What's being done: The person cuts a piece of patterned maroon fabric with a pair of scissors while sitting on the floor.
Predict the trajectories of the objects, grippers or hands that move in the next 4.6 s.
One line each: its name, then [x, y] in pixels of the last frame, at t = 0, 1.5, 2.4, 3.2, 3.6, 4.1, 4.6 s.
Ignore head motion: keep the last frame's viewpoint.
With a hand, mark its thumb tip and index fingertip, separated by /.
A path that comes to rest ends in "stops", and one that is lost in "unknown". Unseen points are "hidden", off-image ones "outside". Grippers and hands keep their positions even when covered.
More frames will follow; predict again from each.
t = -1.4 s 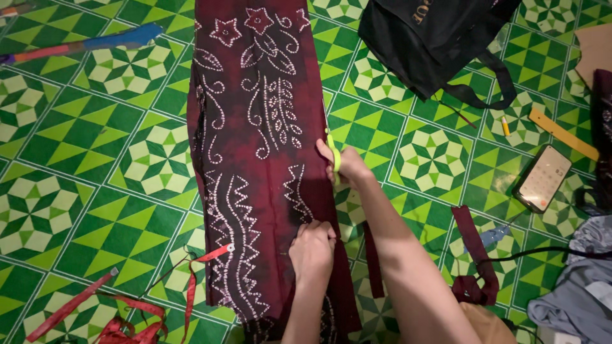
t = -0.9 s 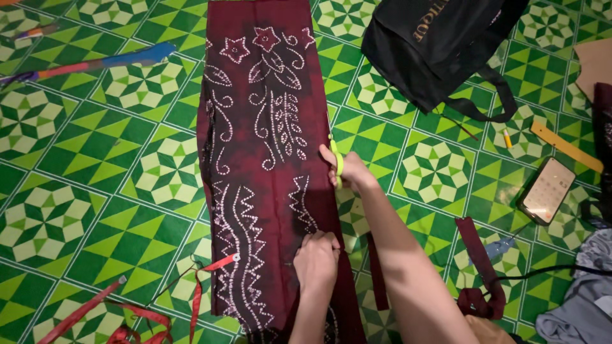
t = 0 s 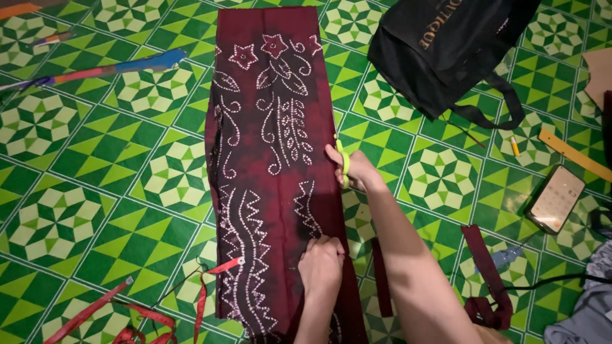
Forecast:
scissors with lime green handles: [341, 151] [338, 140] [337, 132] [338, 128] [337, 123] [337, 125] [359, 140]
right hand: [327, 147]/[335, 166] [323, 135]/[338, 160] [324, 125]/[334, 149] [324, 122]/[334, 145] [322, 116]/[334, 140] [320, 120]/[338, 145] [347, 135]/[354, 157]

